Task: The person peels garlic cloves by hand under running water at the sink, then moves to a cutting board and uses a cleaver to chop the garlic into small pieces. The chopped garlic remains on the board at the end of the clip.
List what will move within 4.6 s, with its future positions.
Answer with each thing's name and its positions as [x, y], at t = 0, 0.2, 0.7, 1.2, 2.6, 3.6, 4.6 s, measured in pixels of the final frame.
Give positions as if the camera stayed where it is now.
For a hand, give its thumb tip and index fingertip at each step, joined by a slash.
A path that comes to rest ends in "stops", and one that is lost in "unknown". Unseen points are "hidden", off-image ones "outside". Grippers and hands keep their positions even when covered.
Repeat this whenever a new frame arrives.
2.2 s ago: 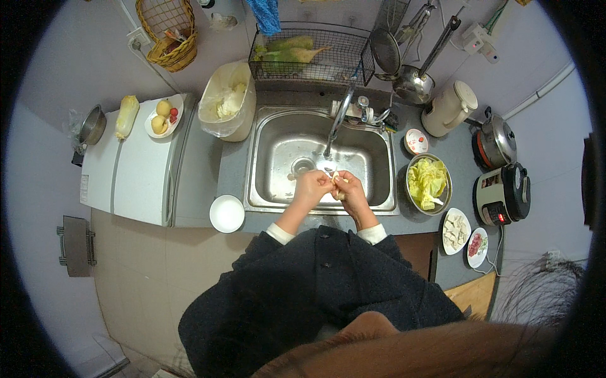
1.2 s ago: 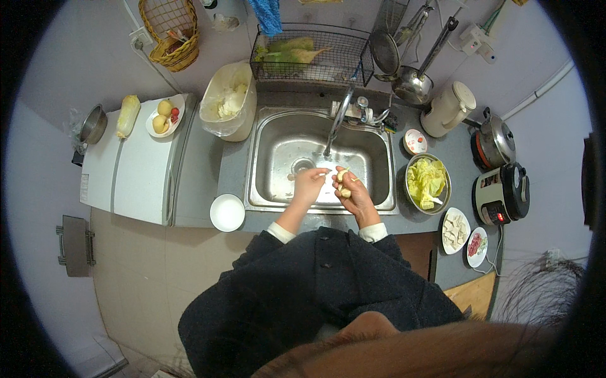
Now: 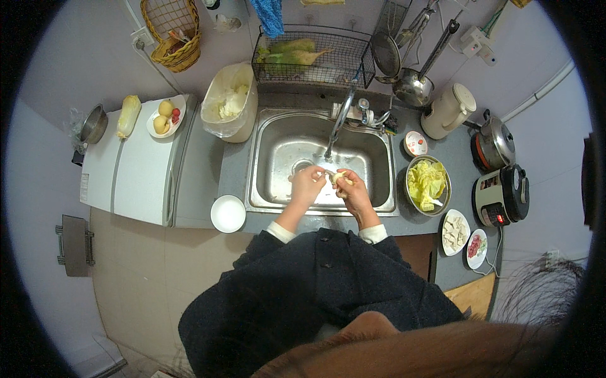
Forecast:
left hand: [323, 176]/[322, 174] [332, 179]/[331, 175] [331, 178]/[329, 179] [313, 165]/[313, 161] [328, 174]/[328, 177] [331, 182]/[328, 183] [334, 182]/[332, 182]
right hand: [338, 179]/[336, 171] [342, 175]/[337, 170] [340, 176]/[333, 167] [350, 174]/[341, 169] [340, 175]/[337, 174] [334, 180]/[334, 179] [341, 177]/[340, 173]

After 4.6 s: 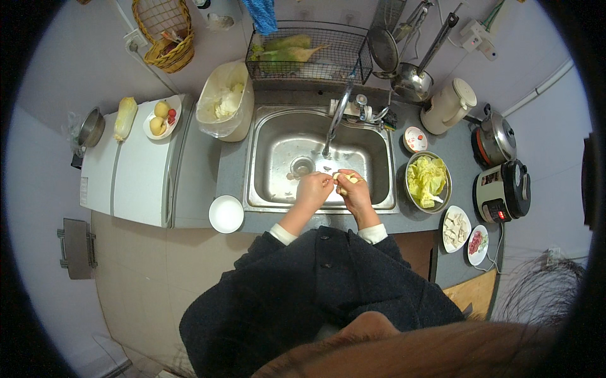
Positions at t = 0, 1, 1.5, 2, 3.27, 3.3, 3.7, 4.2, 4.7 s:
garlic cloves: [344, 180] [343, 181] [343, 183] [346, 182] [350, 185] [352, 185] [359, 188] [359, 190] [371, 189]
left hand: [332, 180]/[330, 180] [332, 180]/[326, 181] [323, 175]/[322, 178] [336, 182]/[335, 176] [332, 168]/[343, 164] [334, 168]/[344, 164] [346, 184]/[348, 181] [350, 186]/[351, 183] [360, 182]/[359, 181]
right hand: [339, 175]/[338, 171] [335, 178]/[336, 173] [337, 183]/[342, 174] [334, 186]/[340, 179] [343, 184]/[341, 181] [342, 184]/[341, 181] [357, 181]/[356, 183] [360, 182]/[357, 183] [369, 179]/[365, 176]

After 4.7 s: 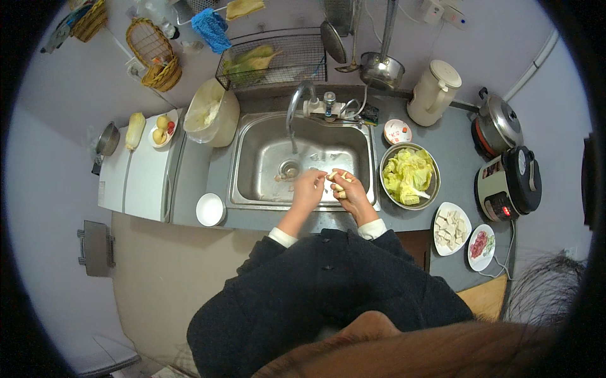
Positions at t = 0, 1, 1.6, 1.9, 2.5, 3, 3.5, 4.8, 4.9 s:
garlic cloves: [338, 184] [334, 186] [331, 187] [329, 187] [340, 188] [339, 128] [322, 157] hidden hidden
left hand: [324, 178]/[324, 176] [315, 178]/[310, 178] [319, 175]/[324, 176] [318, 177]/[323, 177] [308, 186]/[307, 185] [311, 166]/[306, 151] [300, 154]/[310, 154] [307, 154]/[304, 153] [305, 152]/[306, 151]
right hand: [336, 175]/[334, 172] [327, 180]/[325, 175] [328, 178]/[327, 176] [327, 177]/[327, 176] [344, 171]/[338, 176] [331, 127]/[336, 124] [322, 140]/[319, 142] [309, 155]/[307, 154] [311, 157]/[307, 156]

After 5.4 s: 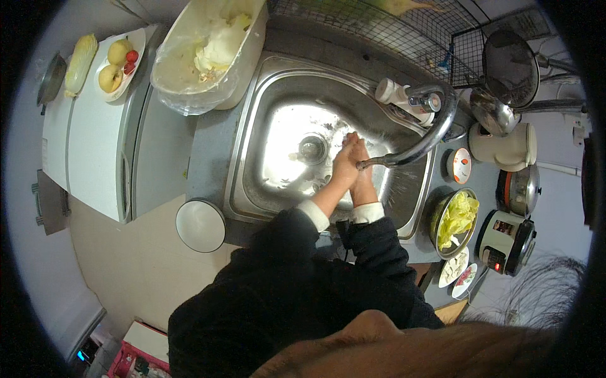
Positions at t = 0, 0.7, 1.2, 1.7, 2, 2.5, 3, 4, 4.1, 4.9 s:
garlic cloves: hidden [343, 168] hidden hidden hidden [341, 170] [336, 169] [342, 163] [340, 162] [332, 156]
left hand: [356, 142]/[352, 133] [333, 152]/[344, 150] [347, 145]/[342, 139] [345, 145]/[346, 148] [343, 145]/[348, 149] [341, 149]/[347, 150] [330, 152]/[339, 152] [336, 144]/[349, 147] [332, 144]/[344, 147] [322, 136]/[332, 144]
right hand: [361, 143]/[346, 136] [357, 153]/[347, 145] [352, 152]/[342, 147] [347, 146]/[338, 141] [360, 146]/[352, 137] [373, 160]/[356, 147] [356, 155]/[349, 145] [354, 148]/[349, 141] [358, 148]/[349, 142] [349, 167]/[344, 165]

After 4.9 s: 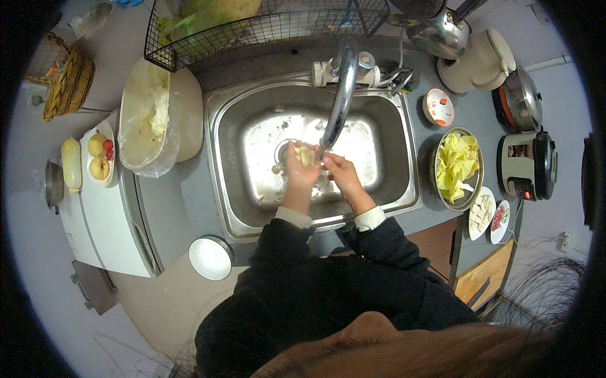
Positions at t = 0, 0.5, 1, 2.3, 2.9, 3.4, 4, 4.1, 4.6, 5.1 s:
garlic cloves: [305, 155] [305, 163] [300, 162] [312, 175] [308, 183] [312, 185] [319, 177] [319, 178] [323, 170] hidden
left hand: [288, 141]/[299, 145] [288, 148]/[297, 151] [284, 151]/[293, 150] [315, 173]/[316, 170] [306, 164]/[310, 167] [310, 166]/[315, 169] [318, 162]/[321, 165] [316, 162]/[321, 165] [318, 153]/[323, 158] [319, 134]/[325, 134]
right hand: [324, 159]/[322, 158] [323, 172]/[326, 173] [319, 173]/[319, 164] [324, 165]/[316, 167] [311, 159]/[306, 159] [313, 164]/[308, 165] [323, 156]/[316, 157] [324, 155]/[317, 156] [319, 150]/[312, 150] [322, 139]/[317, 135]

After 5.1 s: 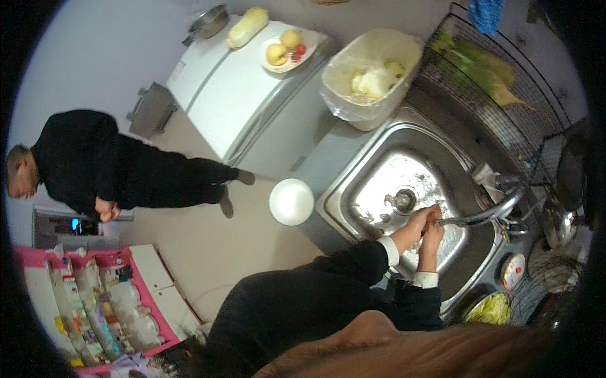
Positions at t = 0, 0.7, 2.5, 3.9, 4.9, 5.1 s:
left hand: [435, 207]/[438, 212] [439, 225]/[436, 227] [404, 183]/[406, 170] outside outside outside
right hand: [437, 213]/[435, 207] [467, 216]/[480, 202] [378, 358]/[389, 357] outside outside outside

